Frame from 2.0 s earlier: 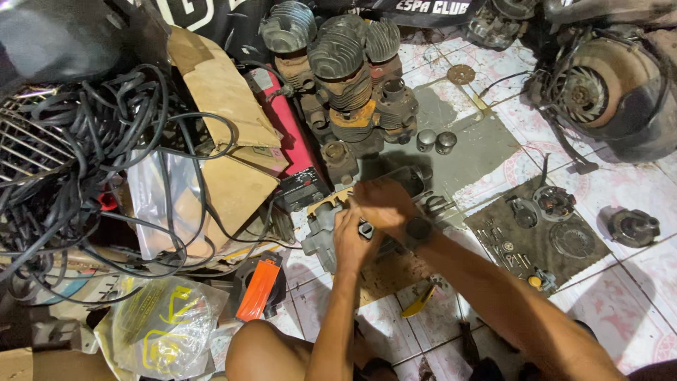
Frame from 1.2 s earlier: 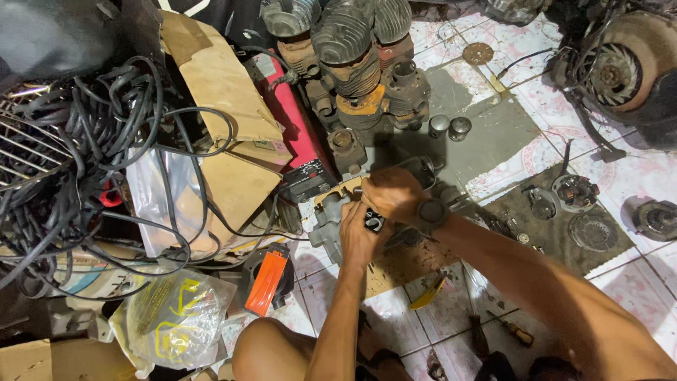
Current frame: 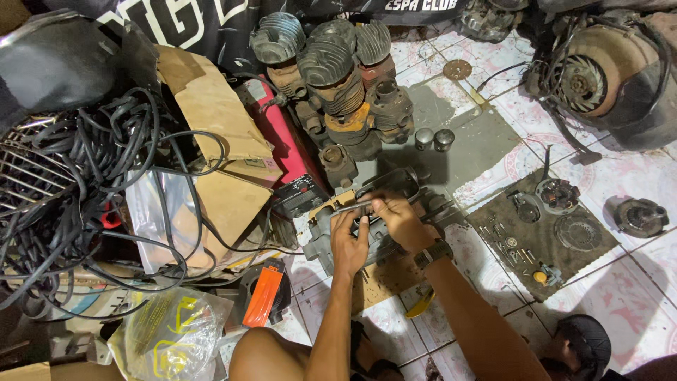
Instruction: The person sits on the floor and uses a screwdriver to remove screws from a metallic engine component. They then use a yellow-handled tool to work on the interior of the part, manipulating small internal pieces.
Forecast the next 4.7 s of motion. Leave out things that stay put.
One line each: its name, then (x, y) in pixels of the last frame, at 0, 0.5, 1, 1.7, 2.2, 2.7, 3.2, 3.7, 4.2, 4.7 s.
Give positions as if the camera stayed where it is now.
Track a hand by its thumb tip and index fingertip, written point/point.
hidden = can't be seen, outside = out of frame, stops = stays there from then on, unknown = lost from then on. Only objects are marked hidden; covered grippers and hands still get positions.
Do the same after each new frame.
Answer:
left hand: (364, 218)/(366, 213) (363, 218)/(365, 215) (362, 217)/(362, 221) (356, 222)/(355, 225) (362, 227)/(361, 218) (364, 219)/(364, 212) (364, 218)/(364, 212) (366, 221)/(363, 222) (365, 225)/(364, 215) (366, 219)/(364, 212)
right hand: (372, 202)/(363, 207) (375, 201)/(363, 204) (350, 219)/(371, 195) (340, 227)/(359, 211) (362, 229)/(369, 208) (378, 215)/(368, 208) (384, 207)/(382, 195) (343, 228)/(381, 193) (371, 235)/(371, 206) (370, 214)/(358, 197)

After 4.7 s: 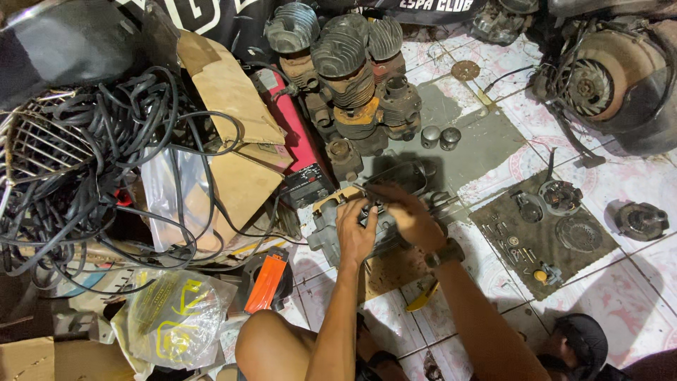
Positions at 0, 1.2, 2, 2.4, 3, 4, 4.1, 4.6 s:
right hand: (380, 203)/(369, 186) (365, 196)/(364, 186) (371, 194)/(362, 190) (374, 196)/(364, 198) (366, 195)/(367, 178) (365, 202)/(373, 193) (363, 203)/(375, 193) (363, 193)/(377, 188)

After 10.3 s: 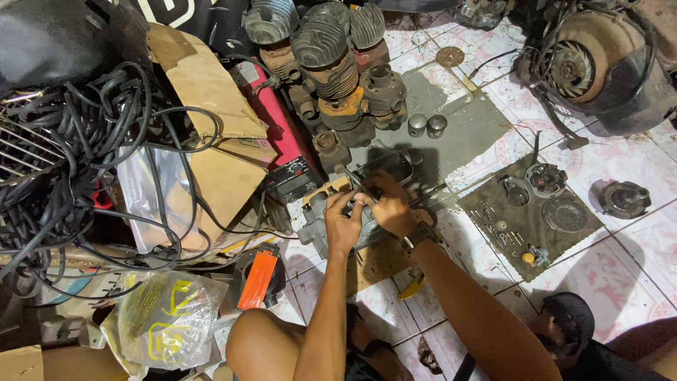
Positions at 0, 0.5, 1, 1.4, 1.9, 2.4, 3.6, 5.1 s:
right hand: (353, 194)/(363, 189) (364, 212)/(375, 202) (361, 200)/(369, 192) (354, 197)/(367, 182) (369, 206)/(374, 200) (360, 192)/(358, 187) (361, 197)/(365, 187) (344, 182)/(374, 187)

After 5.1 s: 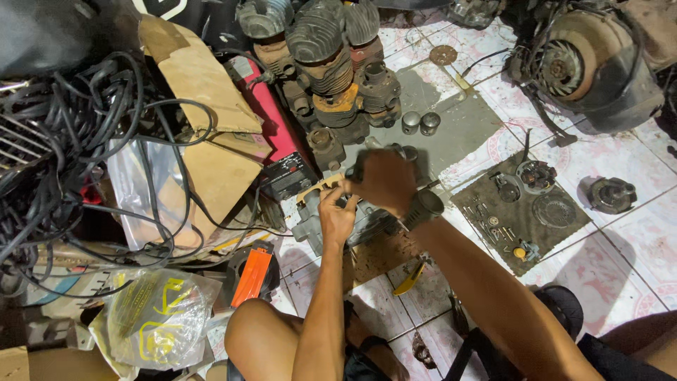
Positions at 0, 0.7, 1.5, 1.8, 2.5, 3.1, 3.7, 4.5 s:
left hand: (356, 195)/(355, 188) (354, 196)/(351, 184) (343, 197)/(347, 189) (354, 195)/(353, 188) (357, 192)/(353, 189) (354, 197)/(352, 185) (342, 200)/(350, 184) (338, 198)/(350, 193)
right hand: (340, 177)/(371, 183) (355, 179)/(346, 168) (345, 187)/(351, 183) (350, 196)/(353, 191) (361, 199)/(364, 192) (351, 187)/(355, 181) stops

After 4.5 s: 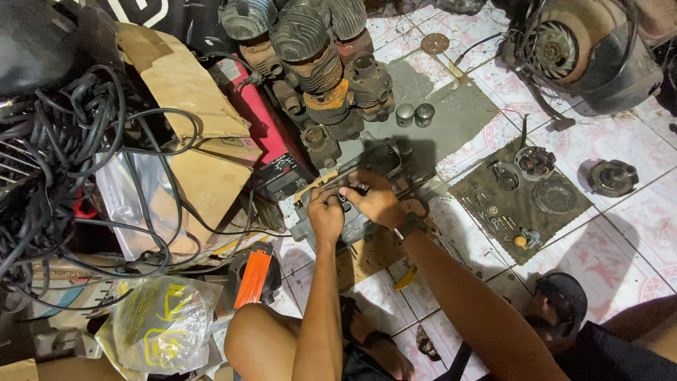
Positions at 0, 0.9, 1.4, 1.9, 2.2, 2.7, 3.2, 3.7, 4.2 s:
metal T-handle wrench: (338, 182) (341, 176) (344, 180) (345, 178) (349, 177) (344, 181) (360, 171) (396, 151) (403, 152)
left hand: (331, 197)/(343, 191) (334, 210)/(333, 196) (335, 204)/(338, 199) (329, 202)/(337, 197) (332, 200)/(340, 196) (344, 214)/(336, 190) (341, 213)/(337, 203) (350, 194)/(332, 185) (346, 199)/(335, 187)
right hand: (340, 189)/(348, 179) (340, 179)/(347, 174) (351, 188)/(354, 180) (360, 203)/(365, 194) (339, 186)/(349, 173) (345, 190)/(350, 181) (357, 173)/(357, 164) (385, 154)/(377, 149) (393, 158)/(389, 152)

